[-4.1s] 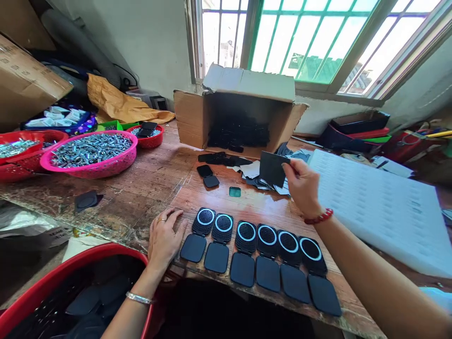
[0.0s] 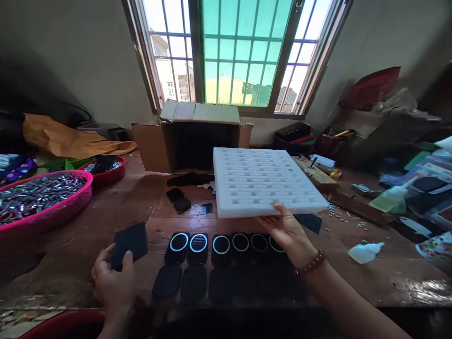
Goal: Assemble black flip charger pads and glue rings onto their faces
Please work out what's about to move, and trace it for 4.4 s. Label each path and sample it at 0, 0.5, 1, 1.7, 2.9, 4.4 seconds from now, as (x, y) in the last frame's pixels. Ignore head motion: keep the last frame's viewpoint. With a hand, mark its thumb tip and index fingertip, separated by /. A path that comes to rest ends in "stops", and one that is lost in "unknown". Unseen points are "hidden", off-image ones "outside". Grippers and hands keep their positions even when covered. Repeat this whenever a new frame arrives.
black adhesive sheet with white backing: hidden (138, 239) (139, 238) (148, 233) (192, 276) (201, 289)
white slotted foam tray: (263, 179) (302, 161) (309, 156) (280, 172) stops
right hand: (270, 204)/(272, 202) (310, 175)/(312, 171) (300, 170)/(299, 173) unknown

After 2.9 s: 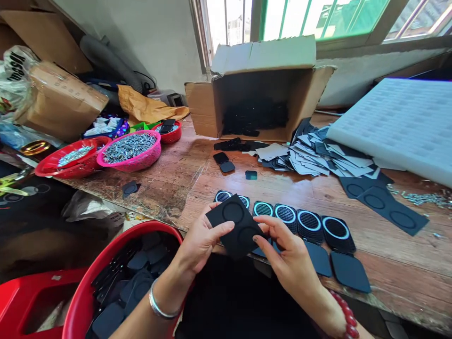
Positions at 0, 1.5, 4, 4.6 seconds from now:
black adhesive sheet with white backing: (234, 226) (243, 238) (181, 189) (181, 189)
black cover pad with embossed ring: hidden hidden (189, 247) (191, 236)
right hand: (257, 235)/(251, 219) (259, 245)/(252, 249) (242, 245)/(229, 234) (272, 201)/(272, 188)

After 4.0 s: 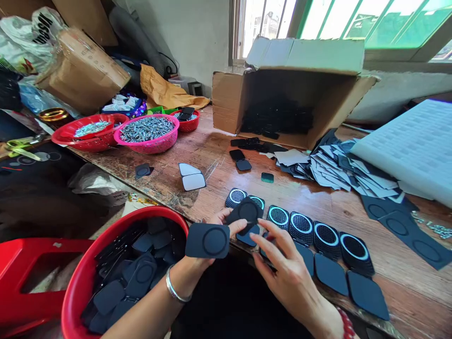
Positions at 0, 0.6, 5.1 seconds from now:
white slotted foam tray: (413, 149) (413, 149) (293, 184)
black cover pad with embossed ring: (244, 214) hidden (207, 155)
black cover pad with embossed ring: (208, 241) (208, 229) (193, 210)
left hand: (251, 224)/(245, 215) (245, 211)/(233, 208) (240, 185)/(215, 165)
right hand: (263, 249)/(252, 235) (299, 208)/(299, 195) (430, 224)/(418, 206)

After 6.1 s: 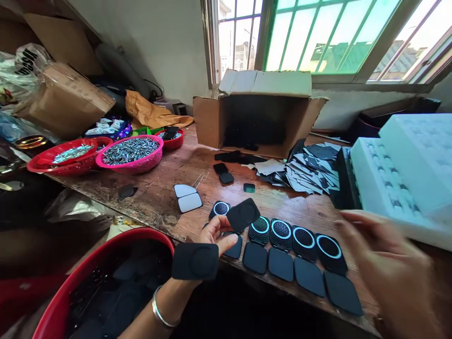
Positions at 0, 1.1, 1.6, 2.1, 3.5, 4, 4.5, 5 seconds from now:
black flip charger pad: (217, 218) (217, 218) (212, 222) (217, 261) (242, 292) (243, 292) (244, 290) (247, 288)
black cover pad with embossed ring: (243, 215) (260, 228) (265, 235) (264, 258) (261, 279) (261, 278) (260, 273) (263, 273)
black cover pad with embossed ring: (195, 262) (197, 277) (198, 234) (175, 255) (204, 276) (205, 276) (205, 281) (207, 289)
left hand: (241, 238)/(233, 226) (228, 239)/(218, 217) (214, 227)/(206, 203) (212, 244)/(211, 231) (252, 281)/(264, 277) (252, 279)/(260, 273) (253, 275)/(260, 269) (260, 277)/(262, 266)
right hand: (338, 226)/(334, 217) (272, 230)/(274, 236) (276, 236)/(280, 242) (276, 250)/(279, 257) (268, 265)/(276, 275) (269, 266)/(278, 276) (269, 263)/(277, 275) (272, 261)/(278, 273)

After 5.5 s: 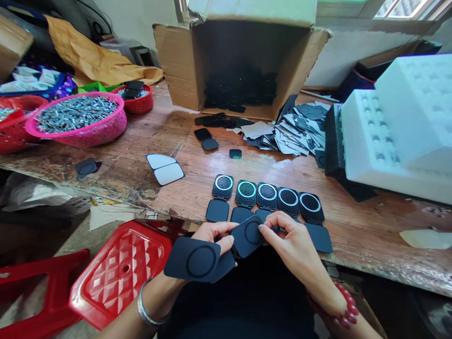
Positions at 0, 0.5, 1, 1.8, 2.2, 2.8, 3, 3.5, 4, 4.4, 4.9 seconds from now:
black flip charger pad: (234, 250) (238, 255) (172, 188) (153, 179) stops
black flip charger pad: (220, 199) (220, 199) (220, 199) (220, 199) (220, 199) (203, 205) (213, 232) (217, 243) stops
black cover pad with embossed ring: (249, 235) (254, 236) (177, 173) (158, 169) stops
black cover pad with embossed ring: (193, 260) (195, 265) (150, 207) (195, 231) (179, 304) (253, 206) (243, 214) (237, 226) stops
left hand: (246, 241)/(249, 229) (247, 249)/(249, 233) (176, 181)/(180, 180) (216, 195)/(209, 182) (214, 189)/(212, 186) (209, 205)/(209, 192) (216, 226)/(226, 213) (219, 239)/(236, 227) (222, 239)/(238, 226) (224, 238)/(239, 226) (228, 232)/(237, 224)
right hand: (260, 224)/(266, 234) (254, 227)/(262, 226) (249, 204)/(248, 215) (207, 227)/(208, 235) (221, 289)/(211, 306) (265, 203)/(267, 209) (254, 207)/(258, 215) (245, 217)/(248, 221) (244, 219)/(251, 222) (243, 218)/(253, 223) (245, 219)/(253, 228)

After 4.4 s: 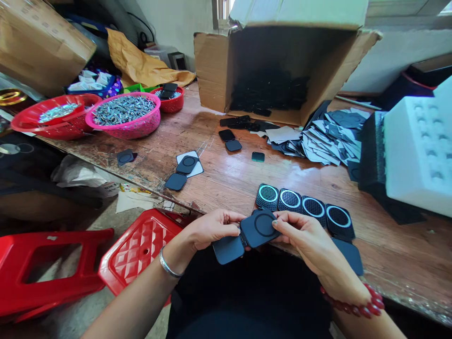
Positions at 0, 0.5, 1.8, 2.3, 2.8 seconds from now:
black flip charger pad: (242, 240) (242, 240) (244, 244) (182, 178) (186, 175)
black cover pad with embossed ring: (260, 228) (259, 227) (259, 230) (190, 164) (193, 165)
left hand: (246, 236)/(261, 228) (251, 231)/(259, 226) (253, 237)/(264, 229) (187, 169)/(185, 177) (190, 175)/(182, 171)
right hand: (269, 219)/(276, 227) (269, 222)/(275, 232) (267, 225)/(279, 229) (266, 218)/(267, 230) (259, 233)/(259, 245)

